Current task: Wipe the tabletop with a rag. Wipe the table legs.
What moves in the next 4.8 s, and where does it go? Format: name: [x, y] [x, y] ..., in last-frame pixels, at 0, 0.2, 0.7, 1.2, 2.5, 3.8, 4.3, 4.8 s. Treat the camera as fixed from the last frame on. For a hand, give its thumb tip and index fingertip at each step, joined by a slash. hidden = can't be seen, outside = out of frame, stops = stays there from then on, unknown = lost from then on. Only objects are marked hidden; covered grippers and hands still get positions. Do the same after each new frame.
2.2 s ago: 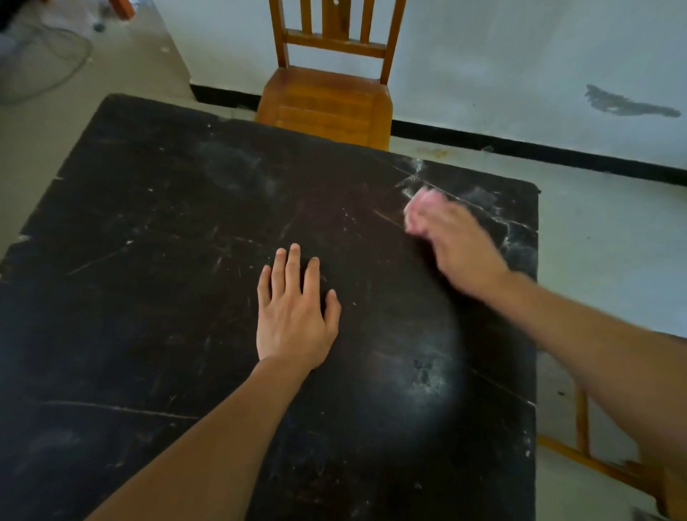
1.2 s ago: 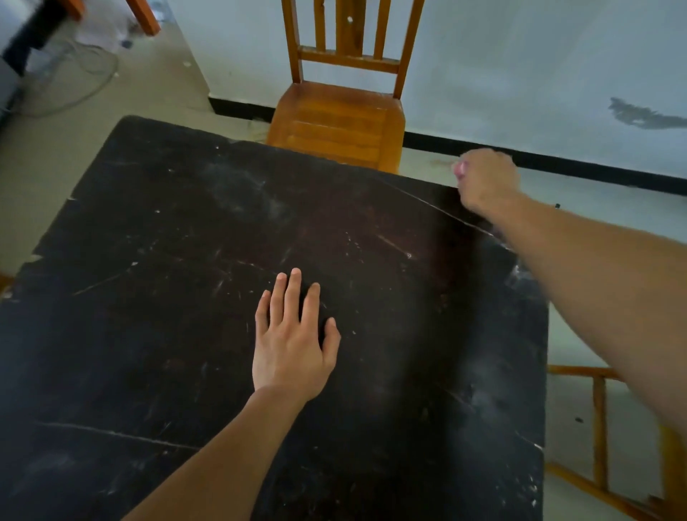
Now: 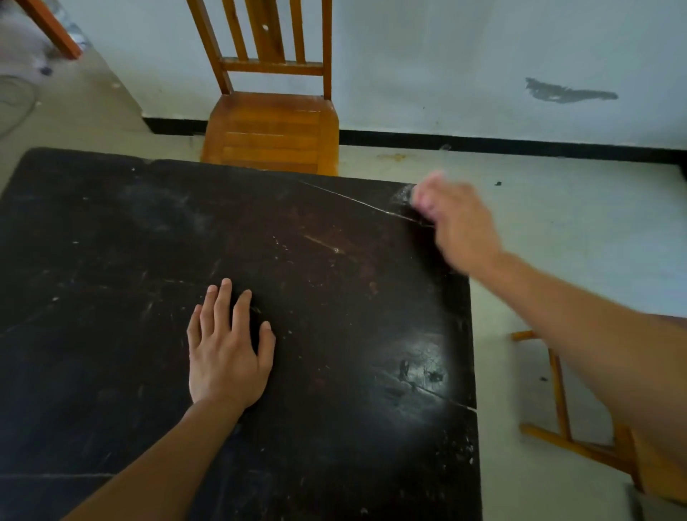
pink rag: [428, 191] [393, 196] [315, 185] [457, 256] outside outside outside outside
left hand: [265, 321]/[242, 296] [265, 321]/[242, 296] [263, 323]/[244, 298] [264, 324]/[246, 292] outside outside outside outside
right hand: [441, 209]/[420, 211] [401, 216]/[384, 218] [319, 212]/[302, 204] [472, 261]/[455, 268] outside outside outside outside

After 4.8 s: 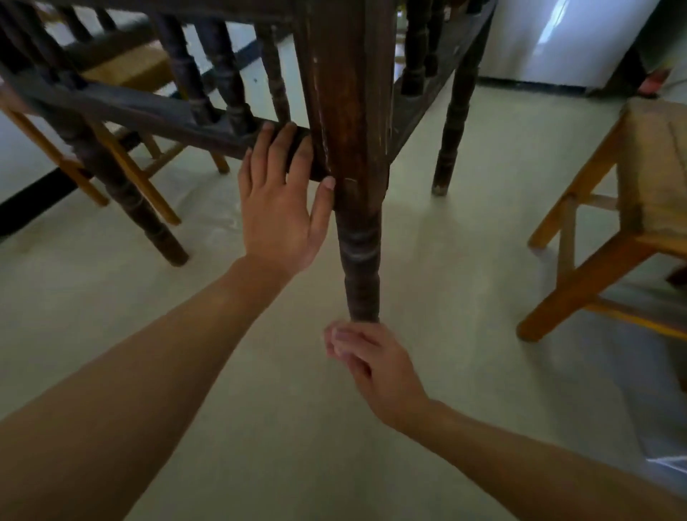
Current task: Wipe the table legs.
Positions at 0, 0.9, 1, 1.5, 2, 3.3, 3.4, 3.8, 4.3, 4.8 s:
pink rag: [337, 341] [336, 300] [384, 274] [395, 292] [411, 281] [380, 356] [398, 324] [394, 342] [397, 327] [365, 355]
left hand: [327, 174]/[306, 140] [317, 169]/[305, 137] [320, 170]/[305, 135] [331, 228]/[319, 196] [358, 253]/[345, 224] [363, 308]/[373, 280] [364, 309]/[372, 279] [366, 319]/[373, 280] [366, 320]/[372, 281] [352, 321]/[351, 297]
right hand: [345, 342]/[334, 337] [344, 311]/[333, 296] [382, 273]/[376, 259] [392, 283]/[387, 281] [411, 275]/[411, 258] [385, 351]/[375, 356] [401, 319]/[393, 313] [405, 335]/[396, 340] [402, 325]/[392, 329] [366, 352]/[356, 345]

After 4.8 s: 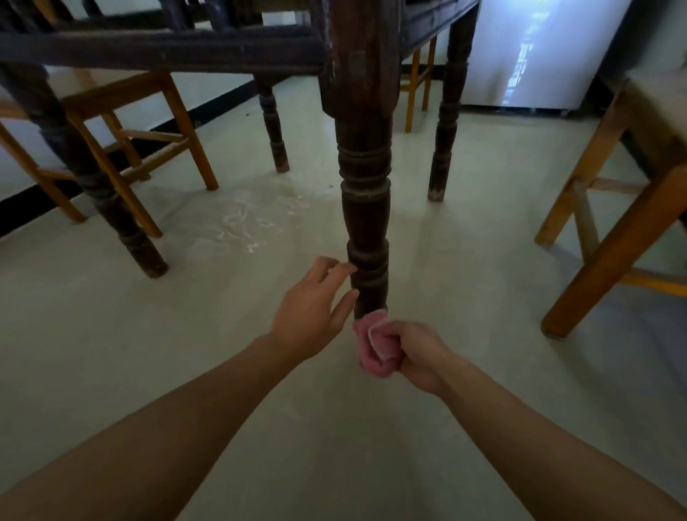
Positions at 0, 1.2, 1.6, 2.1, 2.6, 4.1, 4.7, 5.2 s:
pink rag: [377, 343] [311, 177] [346, 244] [335, 208] [356, 258] [356, 291] [357, 292] [389, 354]
left hand: [359, 291]/[357, 264] [293, 178]/[292, 164] [321, 239]/[327, 224] [346, 218]/[337, 184] [344, 268]/[357, 262] [343, 300]/[342, 288] [362, 297]/[361, 292] [374, 348]/[385, 331]
right hand: [378, 338]/[364, 332] [364, 170]/[341, 119] [364, 170]/[340, 120] [353, 189]/[339, 127] [364, 220]/[343, 128] [366, 218]/[347, 172] stops

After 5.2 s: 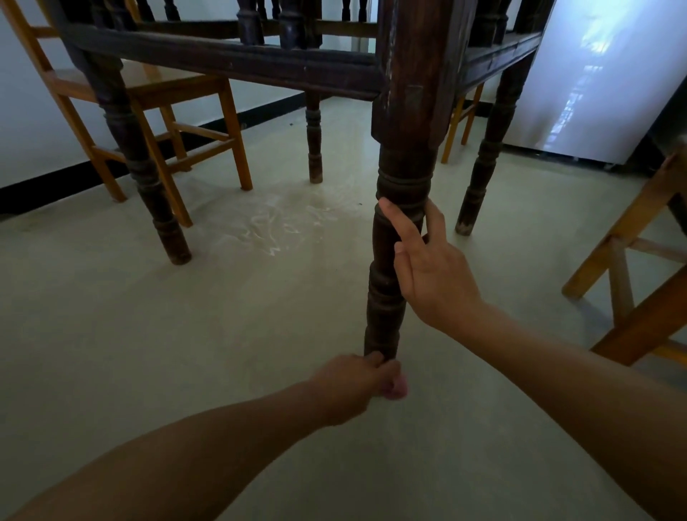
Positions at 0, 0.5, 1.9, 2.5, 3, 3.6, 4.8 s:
pink rag: [395, 385] [358, 342] [361, 368] [383, 423] [316, 461] outside outside
left hand: [381, 375]/[395, 360] [344, 349]/[354, 337] [361, 376]/[355, 369] [375, 424]/[372, 411] [297, 487]/[296, 466] outside outside
right hand: [394, 246]/[383, 196] [393, 246]/[385, 195] [376, 300]/[373, 264] [375, 299]/[373, 269] [383, 309]/[374, 273] [157, 159]/[184, 149] outside

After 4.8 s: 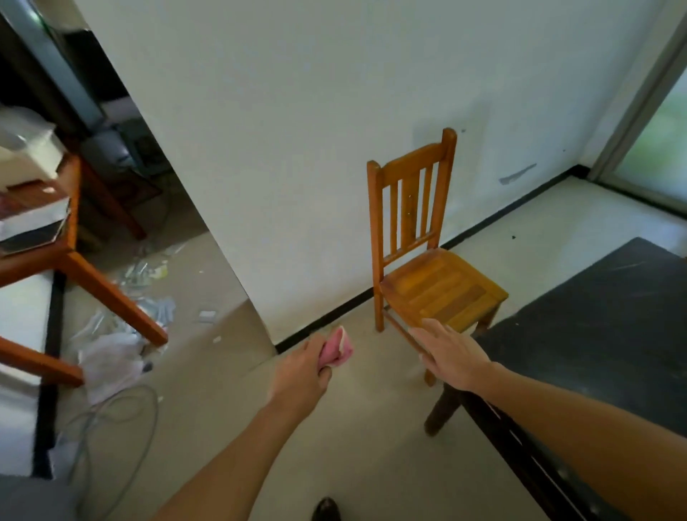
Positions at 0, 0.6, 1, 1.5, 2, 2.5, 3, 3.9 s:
pink rag: [336, 348] [372, 260] [380, 269] [386, 319] [433, 394] [436, 404] [464, 387] [452, 400]
left hand: [327, 361]/[326, 344] [365, 268]/[366, 260] [371, 276]/[379, 268] [376, 324]/[380, 318] [427, 397]/[430, 392] [435, 409]/[440, 402] [459, 390]/[466, 385] [451, 402]/[461, 401]
right hand: [416, 351]/[406, 327] [419, 304]/[422, 291] [410, 329]/[424, 322] [403, 376]/[425, 381] [435, 390]/[460, 408] [446, 398]/[470, 410] [454, 409]/[474, 416] [461, 432]/[474, 437]

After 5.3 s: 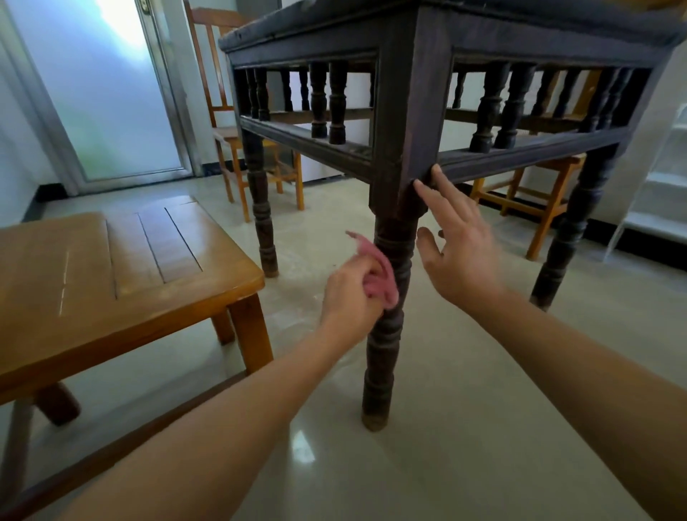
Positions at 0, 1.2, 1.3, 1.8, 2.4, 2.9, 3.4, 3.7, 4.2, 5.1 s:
pink rag: [378, 274] [364, 289] [361, 291] [356, 291] [355, 318] [379, 377] [385, 398] [392, 419] [357, 396] [332, 383]
left hand: [383, 289]/[393, 281] [389, 300]/[377, 277] [383, 304]/[376, 281] [361, 308]/[361, 298] [366, 327]/[364, 314] [371, 390]/[371, 378] [383, 383]/[384, 380] [383, 418]/[386, 409] [357, 409]/[360, 397] [329, 384]/[320, 380]
right hand: [420, 228]/[418, 177] [403, 254]/[417, 187] [403, 255]/[417, 187] [401, 252]/[419, 187] [400, 259]/[414, 195] [389, 269]/[407, 206] [388, 322]/[374, 285] [387, 321]/[372, 293] [377, 310]/[369, 294] [374, 308]/[367, 299]

